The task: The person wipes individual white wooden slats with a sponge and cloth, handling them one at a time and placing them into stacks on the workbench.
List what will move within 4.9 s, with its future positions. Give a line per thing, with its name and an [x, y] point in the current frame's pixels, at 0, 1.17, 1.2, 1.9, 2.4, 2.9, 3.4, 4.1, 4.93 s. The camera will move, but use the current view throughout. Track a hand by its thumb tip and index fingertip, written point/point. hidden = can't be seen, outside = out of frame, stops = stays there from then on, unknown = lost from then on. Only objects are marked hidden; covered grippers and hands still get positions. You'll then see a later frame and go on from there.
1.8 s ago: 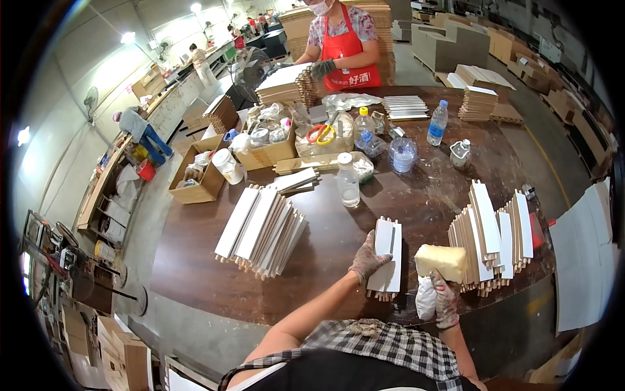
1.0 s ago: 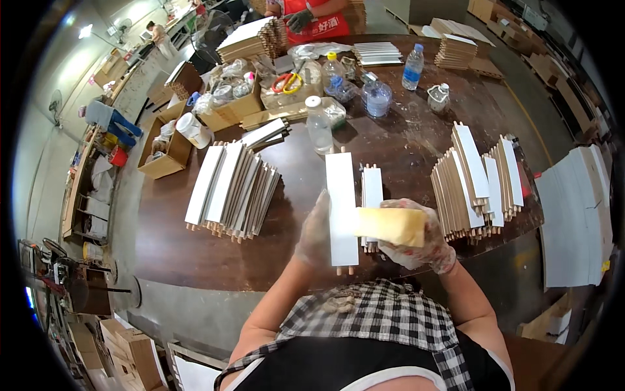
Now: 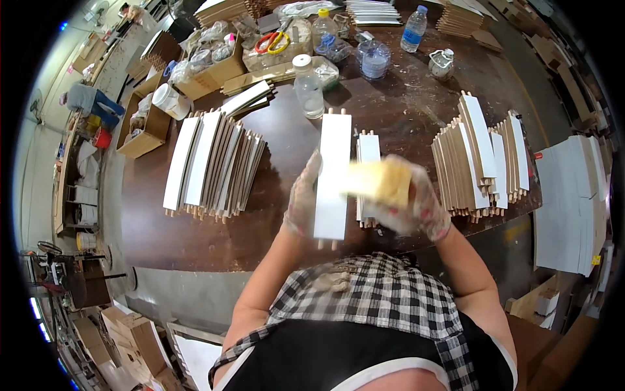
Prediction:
yellow sponge: [377, 182] [424, 169] [425, 168] [427, 176] [412, 171] [406, 173] [384, 209] [408, 124] [402, 175]
white wadded cloth: [391, 217] [422, 220] [423, 219] [422, 222] [412, 216] [407, 219] [393, 242] [410, 177] [406, 224]
white wooden slat with dowels: [333, 177] [342, 211] [344, 214] [310, 187] [334, 203] [297, 160] [334, 175] [338, 196] [320, 154]
left hand: [314, 150]/[334, 141] [321, 169]/[356, 170] [323, 173]/[360, 175] [326, 199]/[305, 189] [329, 225]/[331, 209] [310, 191]/[286, 152] [338, 187]/[333, 165] [336, 194]/[337, 167] [318, 166]/[317, 147]
right hand: [368, 209]/[373, 174] [457, 179]/[429, 181] [457, 180]/[429, 182] [428, 195]/[418, 189] [421, 189]/[408, 182] [424, 187]/[404, 179] [375, 231]/[379, 198] [406, 145]/[408, 123] [421, 182]/[395, 173]

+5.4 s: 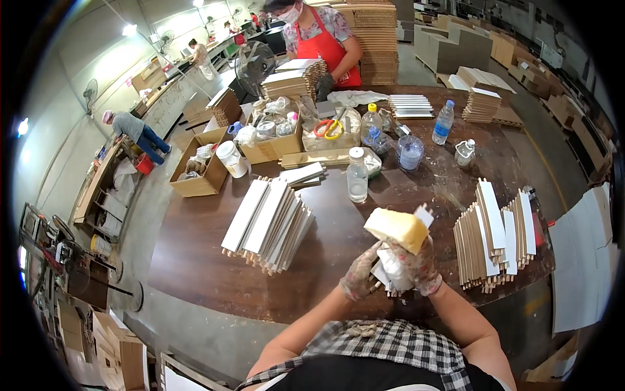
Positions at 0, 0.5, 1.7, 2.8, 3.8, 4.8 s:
yellow sponge: [396, 229] [450, 187] [430, 201] [400, 280] [422, 235] [426, 247]
white wadded cloth: [394, 266] [438, 225] [413, 251] [411, 300] [418, 276] [422, 287]
white wooden slat with dowels: [402, 249] [396, 256] [384, 239] [362, 248] [368, 253] [280, 204]
left hand: [380, 242]/[395, 238] [380, 263]/[393, 253] [388, 255]/[391, 242] [359, 228]/[368, 224] [356, 224]/[374, 226] [285, 226]/[280, 195]
right hand: [389, 243]/[396, 227] [443, 202]/[445, 192] [438, 210]/[410, 214] [398, 291]/[400, 266] [430, 248]/[414, 239] [431, 263]/[424, 253]

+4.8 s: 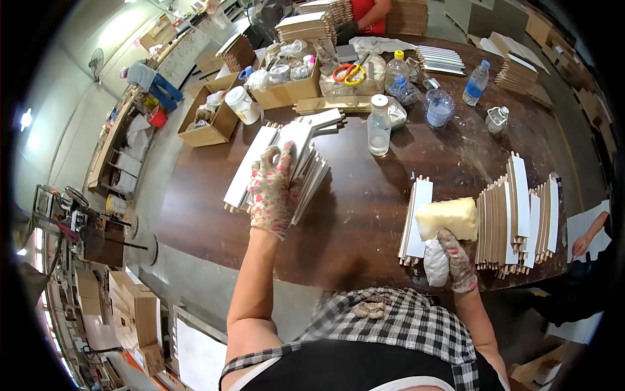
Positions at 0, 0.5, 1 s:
white wooden slat with dowels: [286, 156] [267, 166] [273, 171]
left hand: [293, 180]/[287, 145] [275, 172]/[279, 147] [414, 234]/[416, 192]
right hand: [450, 237]/[444, 224] [458, 237]/[449, 227] [443, 247]/[438, 226]

